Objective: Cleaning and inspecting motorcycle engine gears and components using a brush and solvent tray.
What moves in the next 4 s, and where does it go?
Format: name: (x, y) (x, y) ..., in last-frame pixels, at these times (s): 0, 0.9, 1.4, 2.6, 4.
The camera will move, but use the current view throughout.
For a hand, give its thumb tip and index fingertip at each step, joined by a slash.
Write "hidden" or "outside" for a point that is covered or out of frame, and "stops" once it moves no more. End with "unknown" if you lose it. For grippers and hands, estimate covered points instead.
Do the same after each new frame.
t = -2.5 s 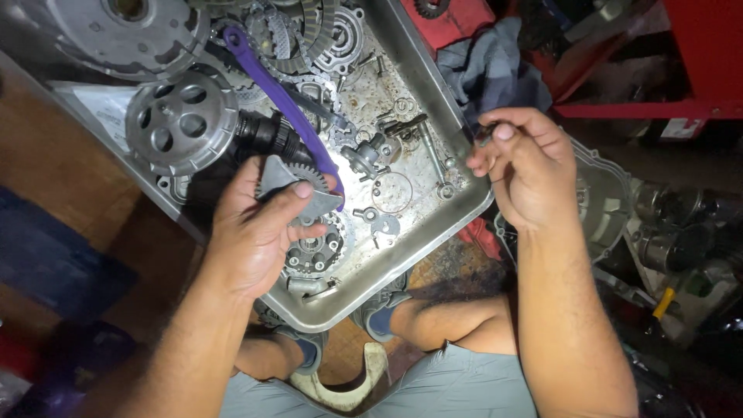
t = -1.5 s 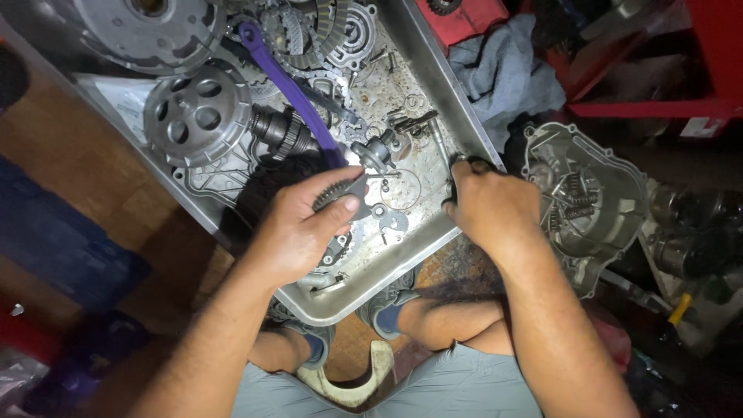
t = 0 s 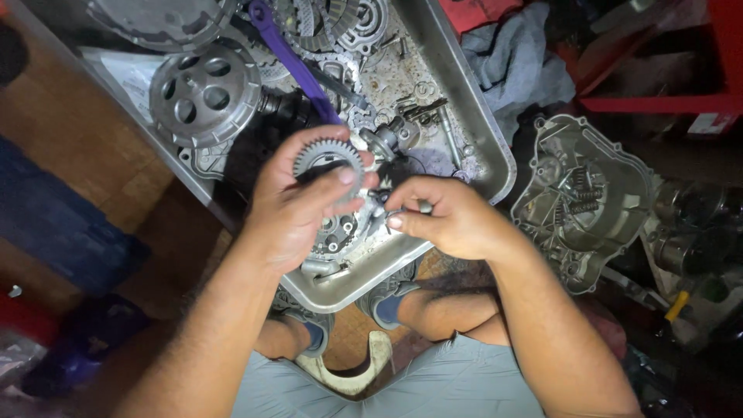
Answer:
steel gear with toothed sector plate: (327, 168) (335, 174) (369, 204) (301, 173) (354, 203)
left hand: (353, 175)/(346, 136) (354, 185)/(360, 149) (389, 233)/(384, 164) (306, 172)/(313, 128) (331, 180)/(346, 162)
right hand: (393, 220)/(391, 210) (380, 223)/(386, 190) (391, 207)/(393, 204) (397, 210)/(422, 186) (352, 244)/(349, 226)

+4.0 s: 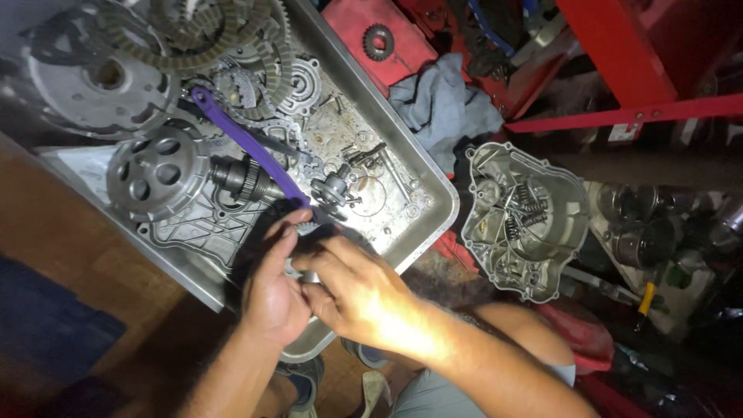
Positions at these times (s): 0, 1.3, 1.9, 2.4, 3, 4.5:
steel gear with toothed sector plate: (306, 246) (233, 225) (235, 229) (244, 225) (252, 227) (201, 205)
thin steel shaft with lever arm: (388, 166) (313, 174) (364, 179) (358, 189) (363, 191) (345, 171)
left hand: (286, 228)/(300, 209) (200, 202)/(220, 182) (207, 209)/(228, 187) (218, 204)/(237, 183) (230, 203)/(248, 184) (173, 186)/(187, 166)
right hand: (303, 286)/(299, 269) (323, 166)/(332, 150) (368, 149)/(363, 148) (362, 159)/(365, 155) (363, 159)/(363, 156) (337, 207)/(356, 196)

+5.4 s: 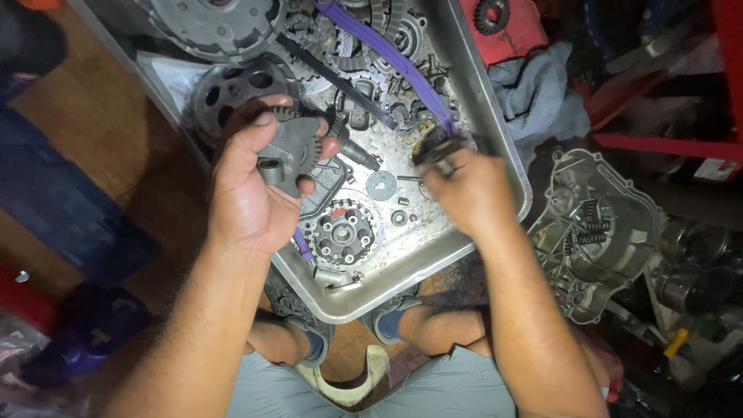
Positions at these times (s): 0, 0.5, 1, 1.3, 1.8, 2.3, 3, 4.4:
steel gear with toothed sector plate: (293, 146) (313, 165) (358, 193) (307, 153) (296, 153) (282, 145) (385, 223) (229, 128)
thin steel shaft with lever arm: (439, 153) (398, 175) (461, 170) (443, 179) (409, 198) (484, 196) (445, 217) (375, 143)
flat round metal disc: (381, 186) (372, 186) (362, 186) (305, 140) (293, 138) (282, 129) hidden hidden
small metal bushing: (398, 217) (398, 217) (398, 217) (398, 217) (411, 219) (427, 221) (393, 218) hidden
left hand: (273, 122)/(283, 103) (293, 139)/(308, 123) (373, 183)/(370, 153) (317, 148)/(311, 115) (300, 140)/(292, 107) (286, 135)/(278, 100) (384, 196)/(400, 183) (199, 95)/(207, 85)
right hand: (416, 175)/(423, 163) (386, 204)/(389, 193) (418, 192)/(410, 162) (423, 206)/(418, 182) (413, 226)/(405, 207) (433, 227)/(440, 214) (404, 232)/(403, 212) (358, 173)/(369, 152)

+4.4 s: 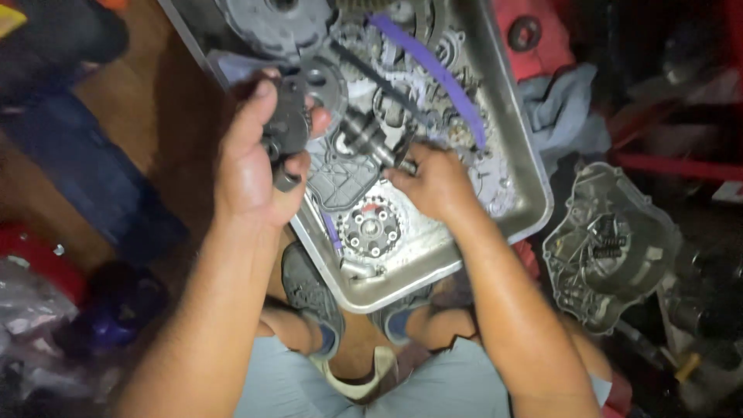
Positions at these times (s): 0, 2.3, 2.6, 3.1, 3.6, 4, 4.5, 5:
steel gear with toothed sector plate: (287, 122) hidden hidden hidden outside outside outside outside
thin steel shaft with lever arm: (406, 149) hidden hidden hidden outside outside outside outside
thick splined shaft with gear: (371, 139) hidden hidden hidden outside outside outside outside

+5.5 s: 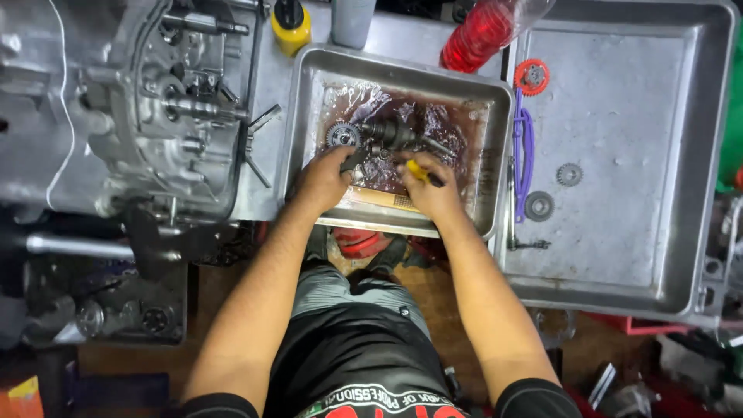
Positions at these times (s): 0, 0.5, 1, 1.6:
steel gear with toothed sector plate: (342, 137) (342, 137) (340, 127) (359, 141)
yellow-handled brush: (418, 172) (405, 168) (404, 188) (403, 142)
left hand: (350, 174)/(356, 151) (367, 175)/(365, 155) (346, 149)/(329, 111) (357, 164)/(360, 125)
right hand: (397, 174)/(401, 167) (394, 180)/(391, 162) (395, 173)/(402, 154) (377, 138)/(381, 126)

